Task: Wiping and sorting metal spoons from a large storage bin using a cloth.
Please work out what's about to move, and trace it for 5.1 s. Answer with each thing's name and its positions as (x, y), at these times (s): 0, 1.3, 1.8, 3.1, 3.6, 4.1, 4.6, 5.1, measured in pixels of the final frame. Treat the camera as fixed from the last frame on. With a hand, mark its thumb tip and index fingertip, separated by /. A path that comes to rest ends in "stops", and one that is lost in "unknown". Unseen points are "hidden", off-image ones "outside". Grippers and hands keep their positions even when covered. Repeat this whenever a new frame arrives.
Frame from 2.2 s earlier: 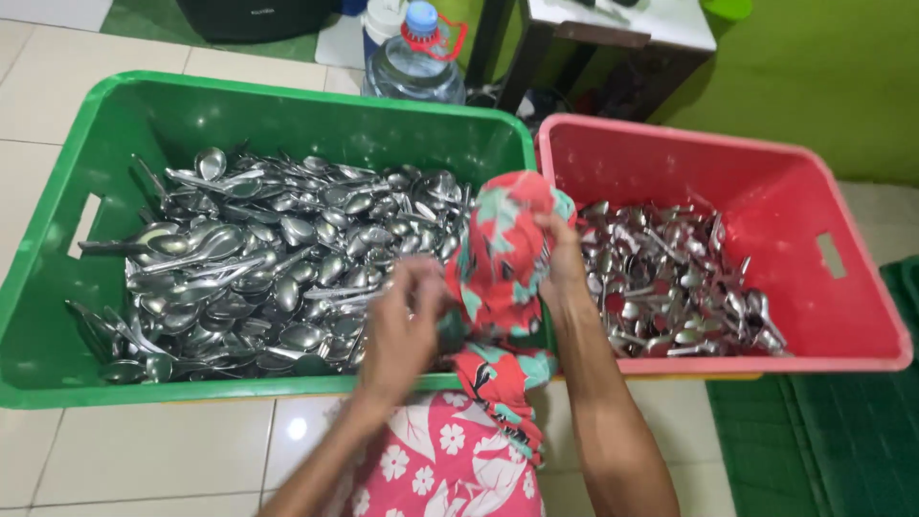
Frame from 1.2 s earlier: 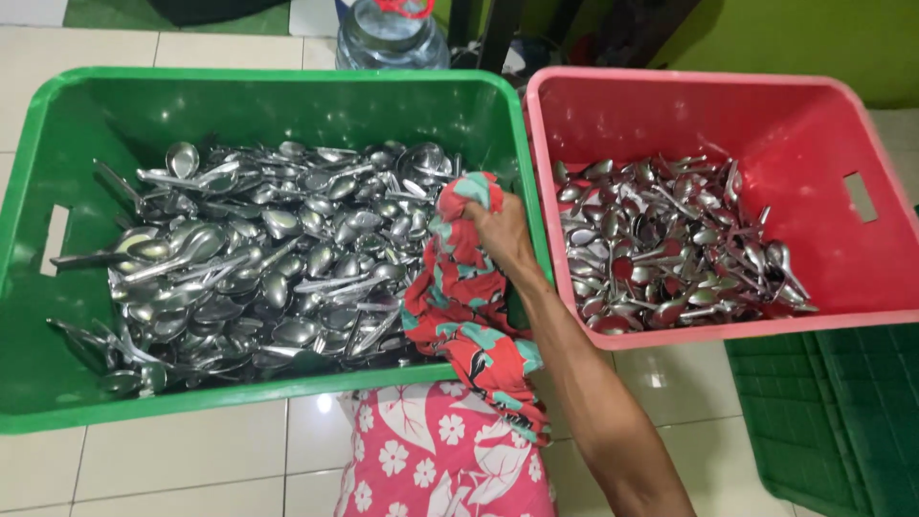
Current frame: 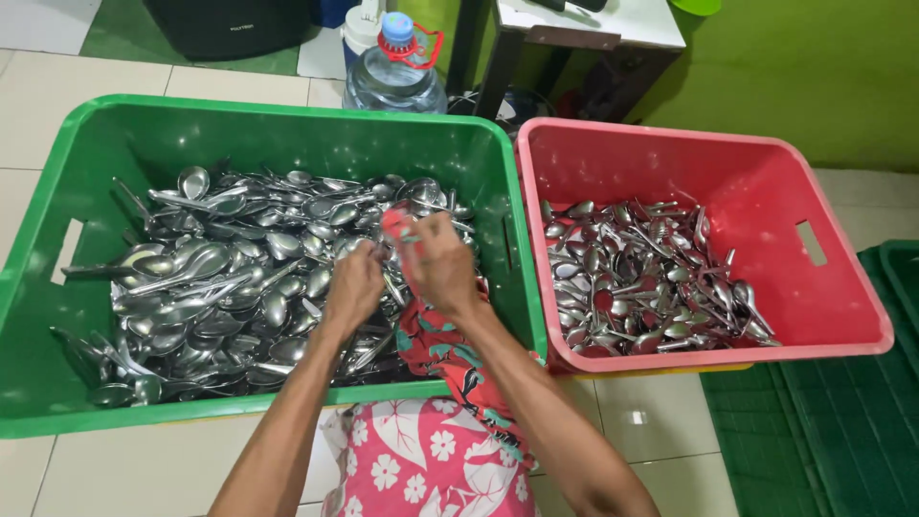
red and teal patterned cloth: (442, 327) (441, 319) (437, 311) (433, 332) (436, 336) (430, 336) (432, 349) (438, 348)
small bunch of metal spoons: (382, 253) (400, 253) (394, 242) (335, 252) (351, 248) (354, 253) (328, 249) (344, 236)
left hand: (375, 261)/(385, 264) (383, 269)/(391, 271) (376, 262)/(392, 250) (305, 227)/(311, 232) (328, 240)/(342, 233) (356, 232)/(362, 245) (330, 228)/(339, 248) (337, 235)/(345, 248)
right hand: (414, 245)/(409, 228) (444, 233)/(435, 209) (439, 229)/(438, 198) (403, 260)/(409, 253) (422, 259)/(414, 224) (397, 234)/(374, 251) (372, 275)/(374, 296) (385, 274)/(380, 290)

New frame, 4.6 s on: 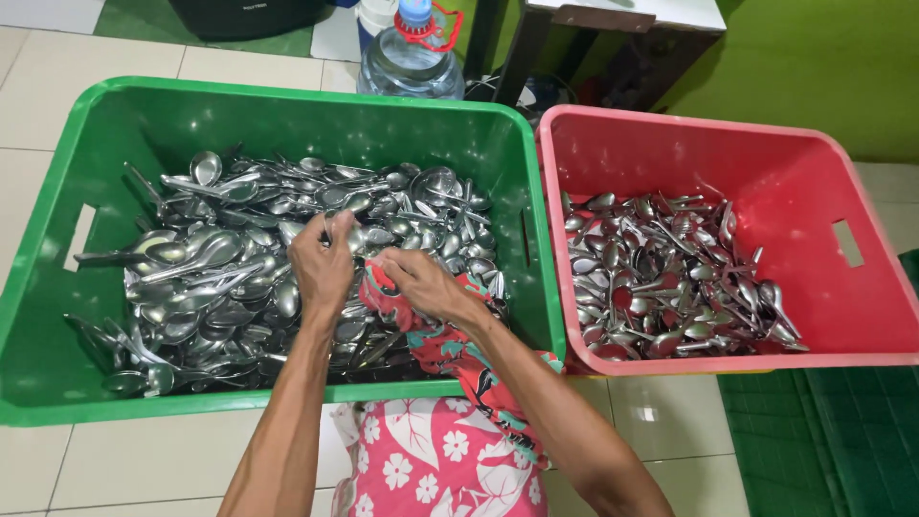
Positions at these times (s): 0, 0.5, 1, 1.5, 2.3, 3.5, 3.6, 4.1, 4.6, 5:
red and teal patterned cloth: (447, 342) (453, 340) (443, 316) (452, 314) (457, 330) (466, 358) (450, 326) (457, 348) (446, 317) (445, 309)
small bunch of metal spoons: (342, 237) (358, 224) (337, 208) (414, 241) (423, 213) hidden hidden hidden hidden hidden
left hand: (343, 216)/(352, 236) (351, 223)/(358, 236) (337, 237)/(359, 241) (392, 257)/(405, 272) (418, 276)/(418, 246) (468, 187)/(465, 161) (414, 192)/(413, 177) (429, 223)/(396, 182) (397, 294)/(391, 287) (367, 237)/(367, 233)
right hand: (386, 265)/(388, 286) (399, 264)/(394, 280) (424, 239)/(434, 216) (465, 217)/(461, 193) (431, 232)/(421, 223) (407, 278)/(410, 269) (416, 253)/(427, 219) (407, 258)/(413, 260) (441, 222)/(450, 216) (449, 227)/(450, 207)

